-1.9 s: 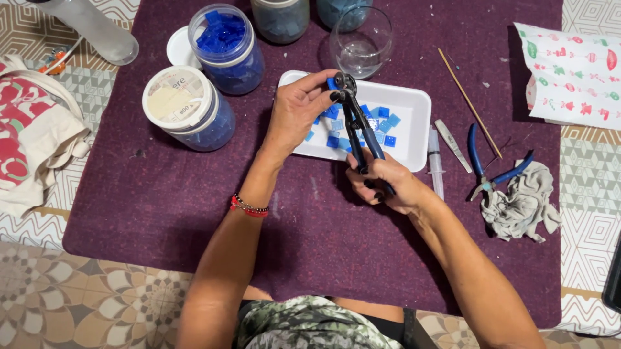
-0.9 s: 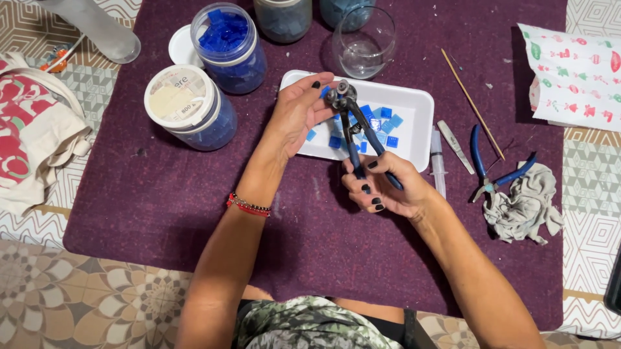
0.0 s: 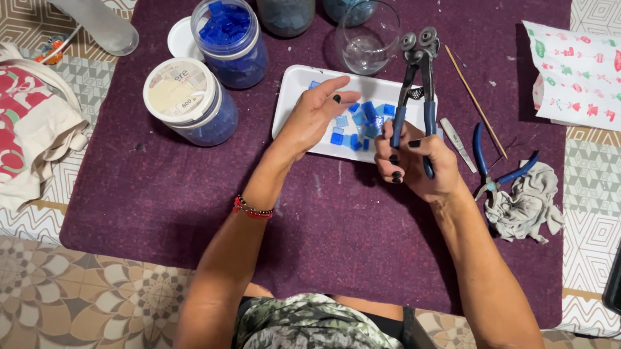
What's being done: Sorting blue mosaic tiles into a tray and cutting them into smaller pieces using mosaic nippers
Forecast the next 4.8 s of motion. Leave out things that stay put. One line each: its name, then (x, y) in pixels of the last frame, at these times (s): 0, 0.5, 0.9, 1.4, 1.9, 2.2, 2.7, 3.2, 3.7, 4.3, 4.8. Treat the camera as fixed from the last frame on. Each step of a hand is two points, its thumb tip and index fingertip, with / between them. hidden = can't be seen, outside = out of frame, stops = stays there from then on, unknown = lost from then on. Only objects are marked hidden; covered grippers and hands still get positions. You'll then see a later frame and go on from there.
mosaic nippers with dark blue handles: (415, 92) (407, 96) (398, 100) (395, 104) (404, 96) (400, 97) (397, 99) stops
left hand: (337, 100)/(347, 77) (309, 100)/(326, 73) (317, 110)/(338, 84) (337, 106)/(345, 90) (337, 104)/(345, 89) (324, 105)/(341, 89) (334, 120)/(341, 107) (334, 118)/(336, 117) (326, 124)/(331, 127) (330, 128)/(336, 130) (335, 131)/(332, 129)
right hand: (413, 150)/(384, 133) (402, 151)/(378, 135) (396, 154)/(373, 139) (393, 158)/(369, 143) (400, 152)/(377, 137) (398, 155)/(375, 139) (394, 155)/(372, 141) (396, 155)/(374, 140) (395, 157)/(376, 141) (390, 161)/(371, 145) (392, 160)/(371, 144)

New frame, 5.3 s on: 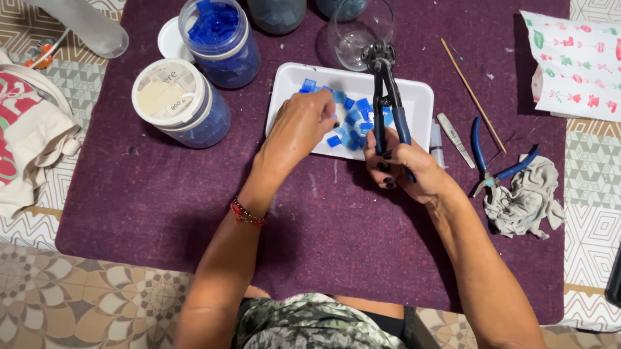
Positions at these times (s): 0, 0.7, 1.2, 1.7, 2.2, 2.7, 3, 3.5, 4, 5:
mosaic nippers with dark blue handles: (387, 101) (368, 114) (366, 115) (365, 114) (361, 118) (360, 119) (360, 118) (360, 115) (360, 117) (367, 114)
blue mosaic tile: hidden (336, 77) (330, 75) (337, 74) (336, 75) (335, 76) (334, 76) (334, 75) (334, 76) (320, 73)
left hand: (333, 119)/(330, 115) (339, 88)/(336, 61) (329, 83)/(335, 56) (341, 86)/(331, 60) (338, 83)/(336, 65) (337, 83)/(336, 66) (337, 83)/(336, 67) (342, 87)/(340, 57) (342, 87)/(340, 60) (323, 79)/(331, 61)
right hand: (385, 161)/(366, 145) (371, 168)/(356, 159) (369, 170)/(357, 162) (369, 174)/(352, 162) (367, 176)/(348, 163) (367, 175)/(351, 164) (366, 173)/(353, 166) (372, 174)/(357, 163) (372, 177)/(356, 163) (382, 166)/(363, 159)

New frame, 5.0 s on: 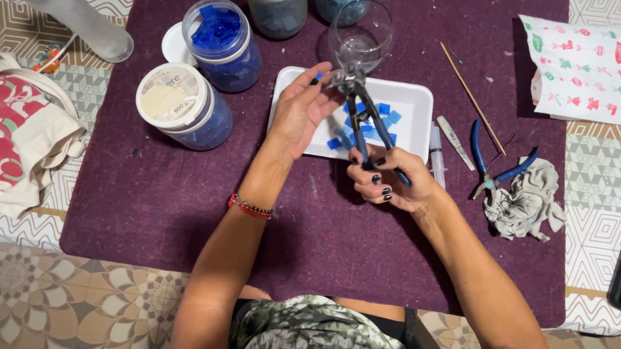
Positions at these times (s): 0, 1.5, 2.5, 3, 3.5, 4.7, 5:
mosaic nippers with dark blue handles: (365, 116) (384, 103) (380, 106) (376, 107) (381, 104) (365, 115) (365, 115)
blue mosaic tile: hidden (306, 94) hidden hidden hidden hidden (326, 79)
left hand: (322, 82)/(330, 65) (285, 97)/(297, 69) (313, 102)/(314, 92) (314, 102)/(313, 93) (313, 104)/(307, 96) (318, 78)/(319, 70) (320, 82)/(329, 70)
right hand: (380, 168)/(361, 161) (387, 163)/(371, 148) (383, 169)/(367, 154) (381, 169)/(365, 155) (384, 167)/(369, 151) (371, 172)/(358, 158) (374, 173)/(363, 161)

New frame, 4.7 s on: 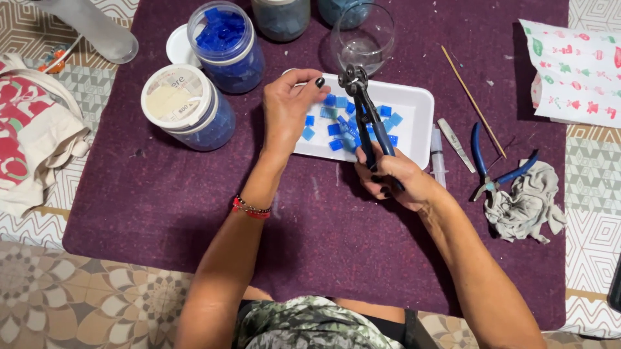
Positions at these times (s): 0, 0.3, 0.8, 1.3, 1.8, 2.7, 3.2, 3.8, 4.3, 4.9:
left hand: (321, 80)/(322, 72) (322, 84)/(332, 72) (332, 84)/(302, 39) (330, 83)/(328, 73) (332, 85)/(316, 63) (338, 89)/(320, 59) (337, 89)/(321, 61) (340, 93)/(340, 72) stops

